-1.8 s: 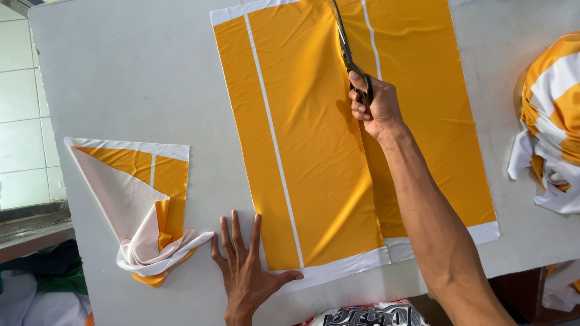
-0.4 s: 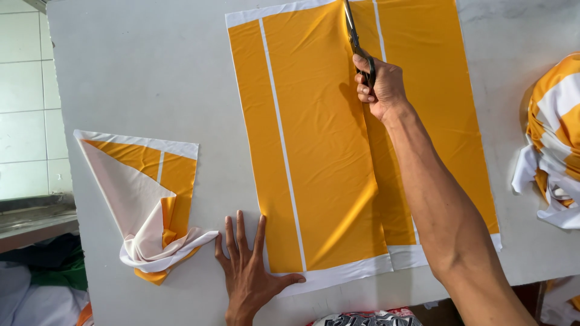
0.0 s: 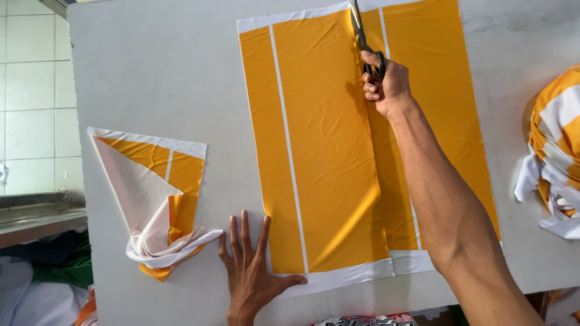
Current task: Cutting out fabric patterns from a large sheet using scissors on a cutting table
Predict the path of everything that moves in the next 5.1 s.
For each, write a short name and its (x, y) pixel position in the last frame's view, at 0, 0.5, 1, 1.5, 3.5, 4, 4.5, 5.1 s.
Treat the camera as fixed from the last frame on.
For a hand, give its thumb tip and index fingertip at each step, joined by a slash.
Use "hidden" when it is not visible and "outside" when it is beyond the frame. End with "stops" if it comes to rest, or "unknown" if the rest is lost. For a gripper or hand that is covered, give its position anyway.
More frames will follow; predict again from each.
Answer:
black tailor's scissors: (362, 40) (407, 65) (543, 226) (520, 214) hidden (518, 193) stops
yellow fabric panel with two thin white stripes: (364, 143) (375, 156) (369, 161) (399, 149) (408, 302) outside outside outside
left hand: (308, 284)/(267, 216) (306, 266)/(266, 220) (330, 248)/(295, 229) (410, 238)/(399, 222) outside/(488, 282) outside outside (533, 278)/(528, 265)
right hand: (364, 56)/(363, 59) (402, 87)/(416, 103) (515, 245)/(528, 235) (507, 242)/(529, 223) unknown

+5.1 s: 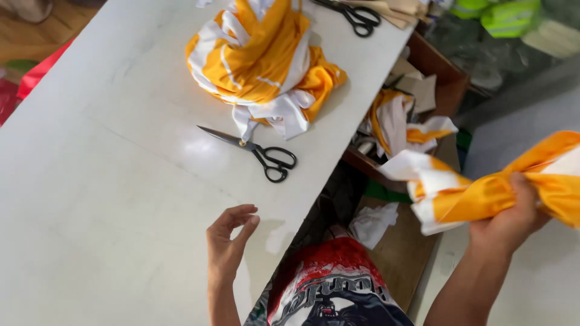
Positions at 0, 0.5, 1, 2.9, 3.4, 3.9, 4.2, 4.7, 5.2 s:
yellow fabric panel with two thin white stripes: (494, 190) (397, 132) stops
large yellow sheet with white stripes: (252, 53) (252, 53) (256, 57) (195, 68) (157, 139) (109, 228) (94, 221) (96, 235) (109, 241)
left hand: (256, 218)/(254, 210) (296, 148)/(247, 135) (303, 122)/(255, 109) unknown
right hand: (516, 178)/(558, 175) (393, 81)/(397, 72) (305, 61)/(294, 62) outside unknown

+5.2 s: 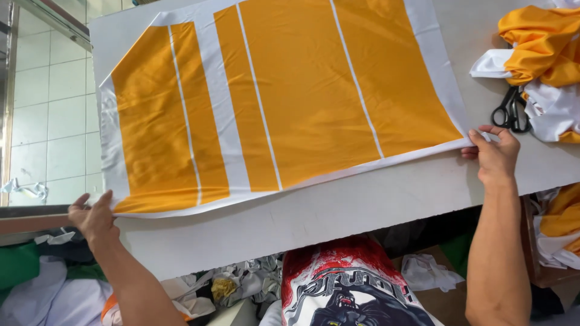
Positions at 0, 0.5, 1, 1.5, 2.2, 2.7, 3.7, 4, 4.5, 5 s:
black tailor's scissors: (511, 107) (511, 107) (511, 107) (511, 107) (536, 104) (549, 133) (497, 196) (502, 198) (499, 188) (498, 179)
large yellow sheet with white stripes: (276, 100) (278, 111) (279, 126) (278, 129) (308, 131) (311, 131) (329, 127) stops
left hand: (107, 189)/(85, 195) (100, 210)/(91, 216) (102, 214)/(90, 218) (179, 198)/(172, 201) (328, 195)/(321, 204) (313, 193)/(312, 203) (347, 192)/(337, 205) stops
right hand: (471, 129)/(481, 129) (476, 144)/(482, 140) (470, 151)/(475, 148) (471, 170)/(478, 184) (509, 124)/(517, 112) (512, 176)/(527, 147) (486, 256)/(486, 231) (491, 261)/(494, 234) (487, 248)/(489, 222) (486, 238)/(487, 213)

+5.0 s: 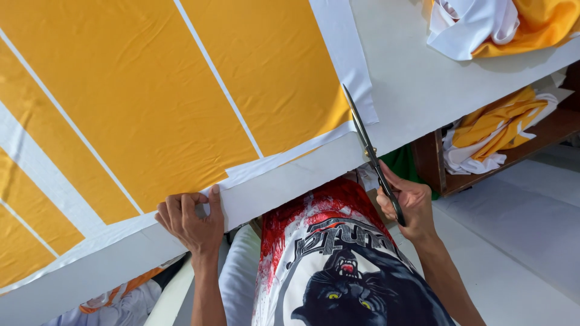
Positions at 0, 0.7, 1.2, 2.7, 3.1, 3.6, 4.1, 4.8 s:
black tailor's scissors: (371, 152) (364, 134) (367, 134) (347, 85) (342, 71) (336, 52) (326, 29) (314, 9)
large yellow sheet with white stripes: (163, 109) (160, 106) (156, 96) (142, 79) (136, 77) (132, 72) (124, 65) (114, 65)
left hand: (213, 184)/(203, 205) (242, 184)/(234, 188) (357, 150)/(357, 126) (355, 146)/(356, 124) (354, 148)/(354, 127) (354, 148)/(354, 130) (355, 145)/(354, 129) (354, 147)/(359, 122)
right hand: (375, 198)/(379, 167) (373, 184)/(378, 152) (381, 185)/(383, 154) (359, 142)/(362, 111) (355, 128)/(357, 96) (348, 107)/(350, 77) (338, 88)/(342, 57) (325, 66)/(330, 33)

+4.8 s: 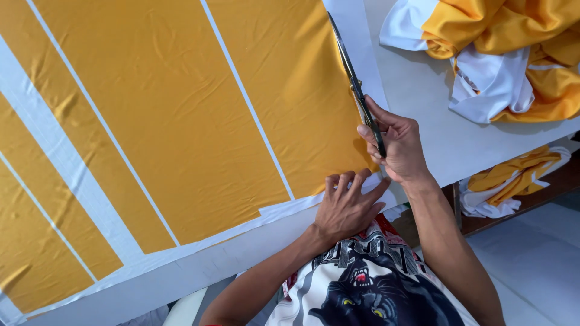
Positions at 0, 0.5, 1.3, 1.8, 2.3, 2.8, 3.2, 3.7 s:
black tailor's scissors: (356, 87) (351, 68) (345, 48) (336, 30) (330, 14) outside outside outside
large yellow sheet with white stripes: (181, 127) (174, 126) (166, 128) (164, 127) stops
right hand: (360, 129)/(366, 101) (357, 111)/(360, 83) (349, 83)/(352, 58) (341, 69)/(344, 42) (337, 54)/(336, 22) (327, 32)/(327, 5) (322, 11)/outside outside

